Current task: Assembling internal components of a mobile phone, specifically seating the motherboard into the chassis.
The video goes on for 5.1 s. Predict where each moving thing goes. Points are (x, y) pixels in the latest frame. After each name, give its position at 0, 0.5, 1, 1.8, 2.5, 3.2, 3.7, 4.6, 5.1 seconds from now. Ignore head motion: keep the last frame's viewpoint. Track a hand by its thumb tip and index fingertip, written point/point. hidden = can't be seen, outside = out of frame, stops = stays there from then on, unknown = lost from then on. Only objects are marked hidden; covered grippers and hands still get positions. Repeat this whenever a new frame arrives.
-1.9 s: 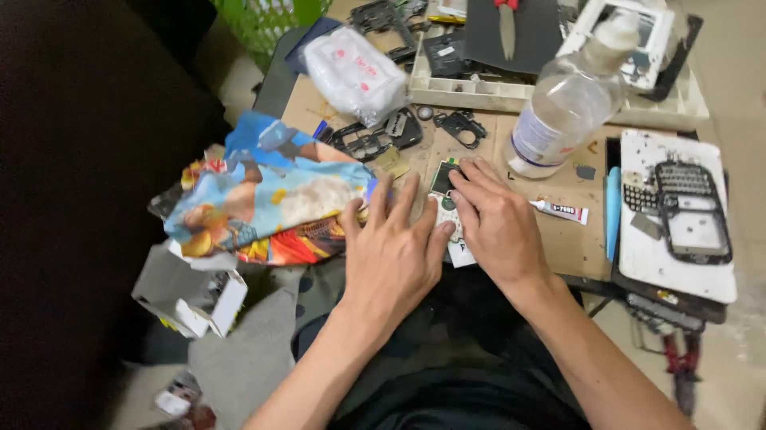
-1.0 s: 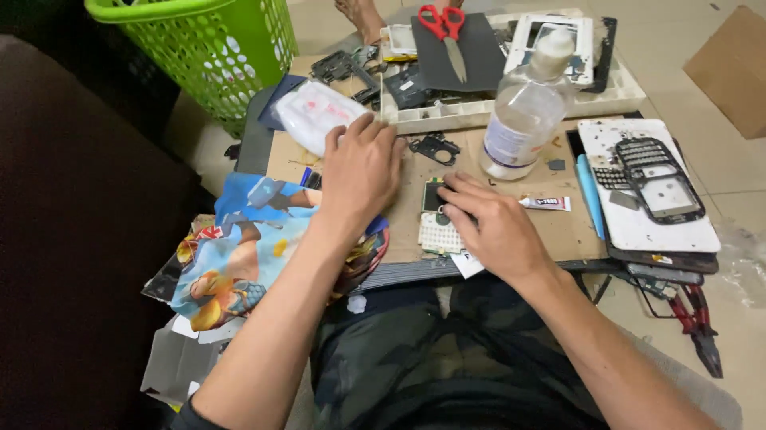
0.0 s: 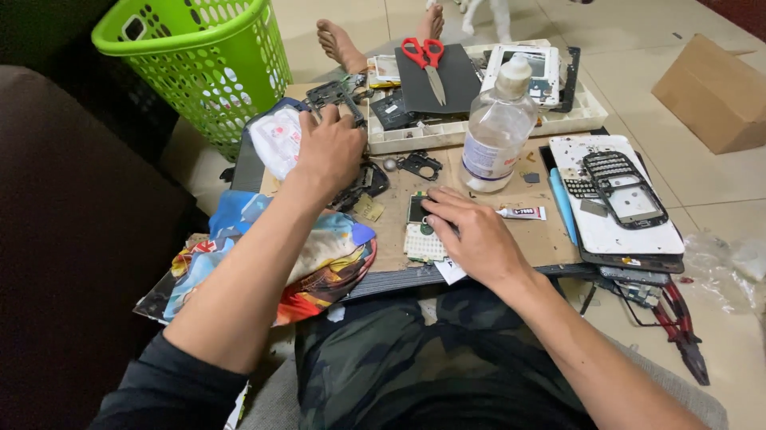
thin metal blade: hidden hidden hidden (401, 200) (404, 204) hidden hidden hidden (393, 220)
left hand: (352, 147)/(354, 151) (397, 216)/(406, 205) (406, 224)/(411, 216) (407, 215)/(405, 216) (412, 220)/(410, 220) (421, 242)/(418, 239) (417, 234)/(416, 232) (409, 244)/(406, 248) (408, 236)/(406, 236)
right hand: (433, 217)/(420, 202) (424, 223)/(411, 208) (423, 223)/(411, 213) (423, 224)/(411, 213) (427, 225)/(410, 213) (425, 224)/(410, 210) (427, 225)/(408, 210) (419, 227)/(410, 211) (420, 226)/(409, 211)

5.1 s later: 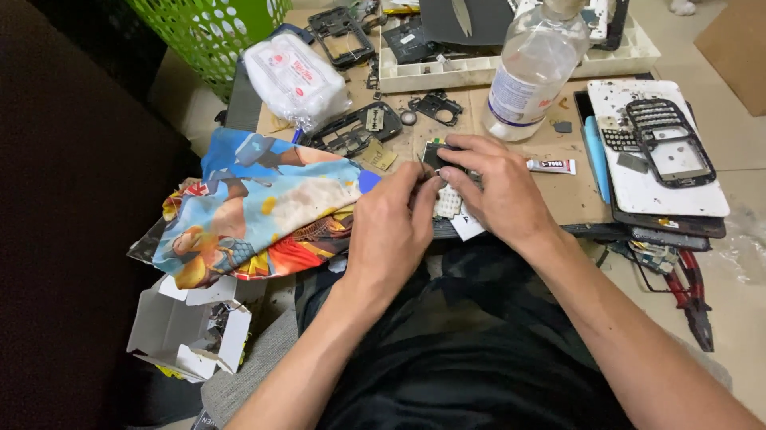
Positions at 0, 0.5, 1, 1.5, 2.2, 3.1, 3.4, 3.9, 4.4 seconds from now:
left hand: (436, 180)/(432, 180) (450, 184)/(447, 189) (447, 180)/(440, 178) (455, 168)/(452, 162) (444, 186)/(441, 179) (427, 186)/(428, 179) (420, 189)/(421, 180) (428, 177)/(423, 172) (421, 173)/(417, 167)

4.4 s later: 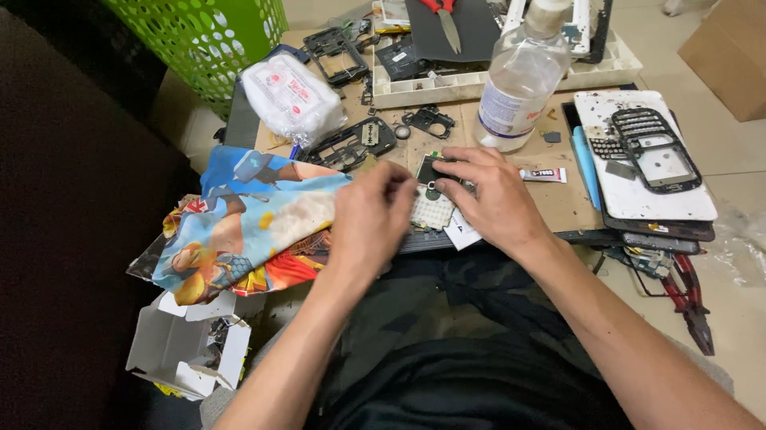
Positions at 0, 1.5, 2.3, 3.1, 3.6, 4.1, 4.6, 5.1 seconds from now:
phone motherboard with screen and white keypad: (433, 191) (433, 193) (432, 193) (433, 192) (433, 193) (433, 193) (433, 189) (417, 179)
left hand: (415, 189)/(410, 183) (421, 188)/(418, 189) (411, 182)/(412, 181) (410, 184)/(410, 187) (407, 187)/(401, 195) (412, 193)/(407, 198) (395, 173)/(398, 174) (396, 173)/(398, 171)
right hand: (439, 183)/(433, 168) (442, 184)/(430, 168) (440, 185)/(429, 168) (442, 183)/(430, 166) (440, 183)/(430, 169) (442, 183)/(428, 167) (451, 202)/(428, 154) (425, 203)/(437, 160)

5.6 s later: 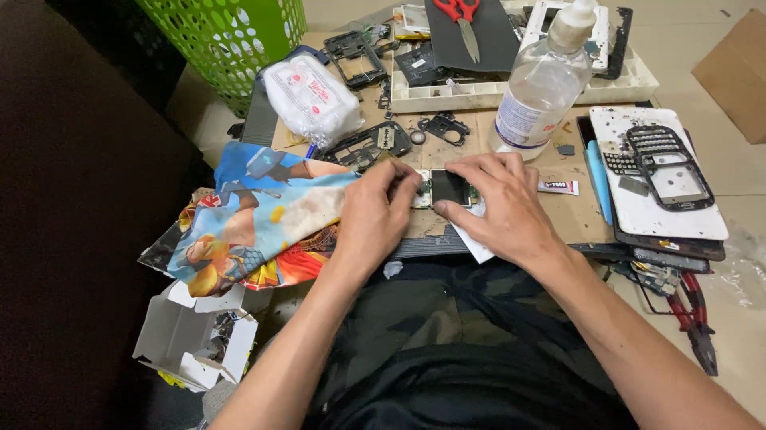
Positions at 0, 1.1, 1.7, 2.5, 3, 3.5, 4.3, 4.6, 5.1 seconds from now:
phone motherboard with screen and white keypad: (433, 189) (442, 184) (447, 189) stops
left hand: (415, 181)/(416, 180) (432, 193)/(434, 189) (420, 180)/(418, 180) (417, 183)/(420, 175) (420, 187)/(419, 180) (423, 188)/(419, 173) (427, 192)/(423, 183) (407, 181)/(407, 174) (403, 178)/(398, 174)

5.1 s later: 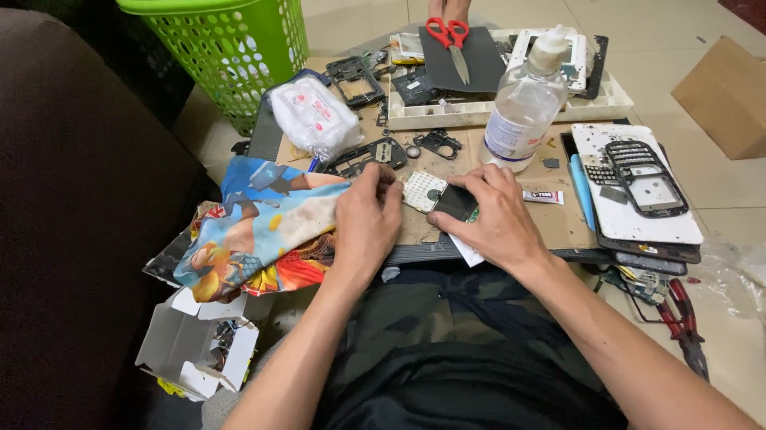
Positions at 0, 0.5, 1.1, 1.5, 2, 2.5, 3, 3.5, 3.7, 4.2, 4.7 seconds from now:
left hand: (397, 187)/(393, 184) (409, 193)/(402, 191) (406, 191)/(403, 187) (401, 185)/(396, 181) (403, 186)/(398, 182) (413, 185)/(409, 181) (420, 186)/(414, 180) (414, 178)/(411, 172) (413, 177)/(410, 173) (416, 174)/(411, 169) (417, 170)/(412, 165)

